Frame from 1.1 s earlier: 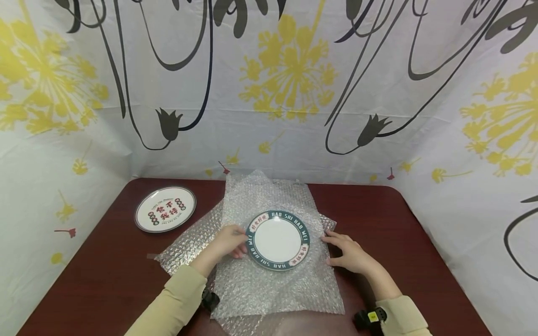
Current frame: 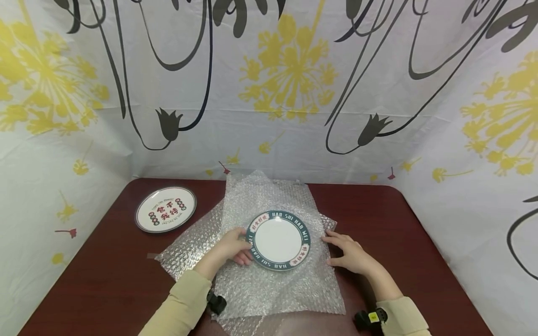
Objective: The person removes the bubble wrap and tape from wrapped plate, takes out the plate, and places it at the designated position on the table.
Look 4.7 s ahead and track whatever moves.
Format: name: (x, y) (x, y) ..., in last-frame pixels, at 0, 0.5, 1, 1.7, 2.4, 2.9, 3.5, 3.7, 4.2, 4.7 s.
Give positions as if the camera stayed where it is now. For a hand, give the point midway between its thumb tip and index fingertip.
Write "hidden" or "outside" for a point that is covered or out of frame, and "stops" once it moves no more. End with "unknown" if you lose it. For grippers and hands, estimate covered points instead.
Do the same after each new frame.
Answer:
white plate with teal lettered rim: (277, 240) (278, 240) (277, 239) (271, 239) (261, 232) (252, 223) (241, 213) (237, 210) (228, 202) (216, 197)
left hand: (254, 239) (254, 238) (255, 238) (248, 239) (239, 237) (228, 229) (218, 222) (215, 220) (206, 215) (197, 213)

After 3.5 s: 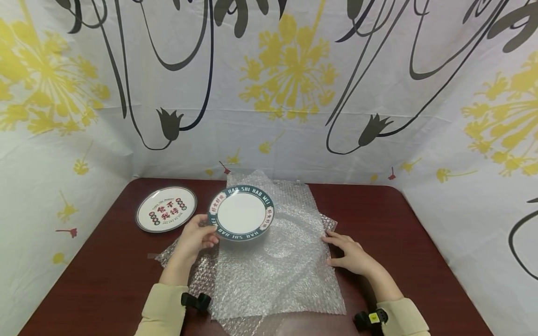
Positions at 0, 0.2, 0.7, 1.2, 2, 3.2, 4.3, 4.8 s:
white plate with teal lettered rim: (241, 213) (238, 210) (228, 202) (217, 197) (196, 195) (172, 201) (165, 208) (166, 209)
left hand: (218, 222) (215, 220) (206, 215) (197, 213) (178, 213) (160, 221) (156, 227) (156, 228)

